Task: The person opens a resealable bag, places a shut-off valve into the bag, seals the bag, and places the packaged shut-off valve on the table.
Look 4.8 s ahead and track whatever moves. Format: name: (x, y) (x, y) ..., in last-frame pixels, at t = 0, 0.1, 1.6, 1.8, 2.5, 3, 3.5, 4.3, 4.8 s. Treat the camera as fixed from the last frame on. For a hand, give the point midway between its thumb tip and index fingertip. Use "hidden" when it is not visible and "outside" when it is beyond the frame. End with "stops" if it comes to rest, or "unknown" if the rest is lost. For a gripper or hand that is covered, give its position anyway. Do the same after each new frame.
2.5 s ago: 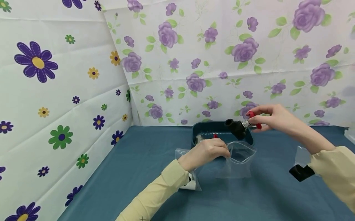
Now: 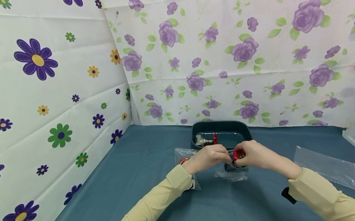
black shut-off valve with red handwheel: (235, 163) (234, 166) (235, 169) (234, 169) (231, 170) (234, 173) stops
left hand: (226, 161) (226, 163) (225, 165) (224, 164) (220, 154) (219, 152) (219, 153) (219, 150) (217, 150)
right hand: (230, 158) (230, 161) (244, 167) (244, 166) (246, 154) (246, 151) (238, 154) (236, 150) (236, 149)

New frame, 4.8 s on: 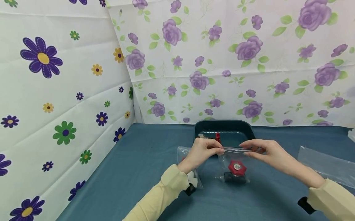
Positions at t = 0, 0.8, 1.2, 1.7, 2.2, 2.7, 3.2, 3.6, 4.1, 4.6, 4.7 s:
right hand: (239, 148) (228, 151) stops

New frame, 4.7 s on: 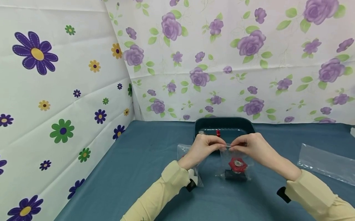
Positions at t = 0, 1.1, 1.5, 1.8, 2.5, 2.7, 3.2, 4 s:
right hand: (227, 148) (231, 149) (234, 149) (234, 149) (237, 146) stops

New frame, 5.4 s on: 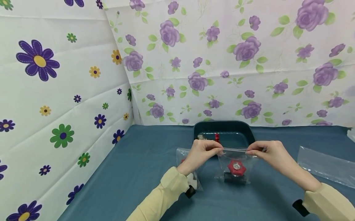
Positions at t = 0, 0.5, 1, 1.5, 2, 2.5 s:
left hand: (219, 149) (219, 149) (219, 149) (220, 149) (228, 157) (228, 157)
right hand: (244, 151) (244, 150) (246, 150) (248, 149) (248, 149) (258, 147)

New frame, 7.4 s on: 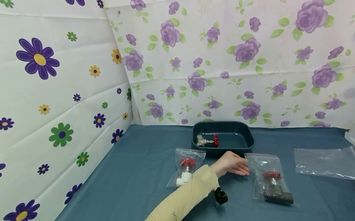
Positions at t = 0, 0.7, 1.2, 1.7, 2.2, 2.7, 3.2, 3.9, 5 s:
clear resealable bag: hidden hidden (291, 138) (259, 146) (241, 157) (234, 161) (235, 166) (234, 165) (242, 161)
left hand: (245, 163) (234, 151) (237, 146) (237, 137) (235, 132) (235, 138) (232, 141) (234, 145) (235, 165)

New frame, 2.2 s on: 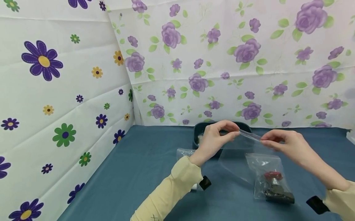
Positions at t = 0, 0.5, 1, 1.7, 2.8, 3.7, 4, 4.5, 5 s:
clear resealable bag: (242, 157) (235, 160) (236, 166) (235, 164) (243, 161) (236, 161) (234, 162) (233, 163) (229, 169)
left hand: (236, 132) (235, 138) (232, 141) (234, 144) (236, 165) (228, 151) (230, 155) (223, 155) (216, 159)
right hand: (257, 140) (246, 143) (244, 144) (240, 145) (243, 139) (240, 142) (235, 142) (233, 140) (224, 133)

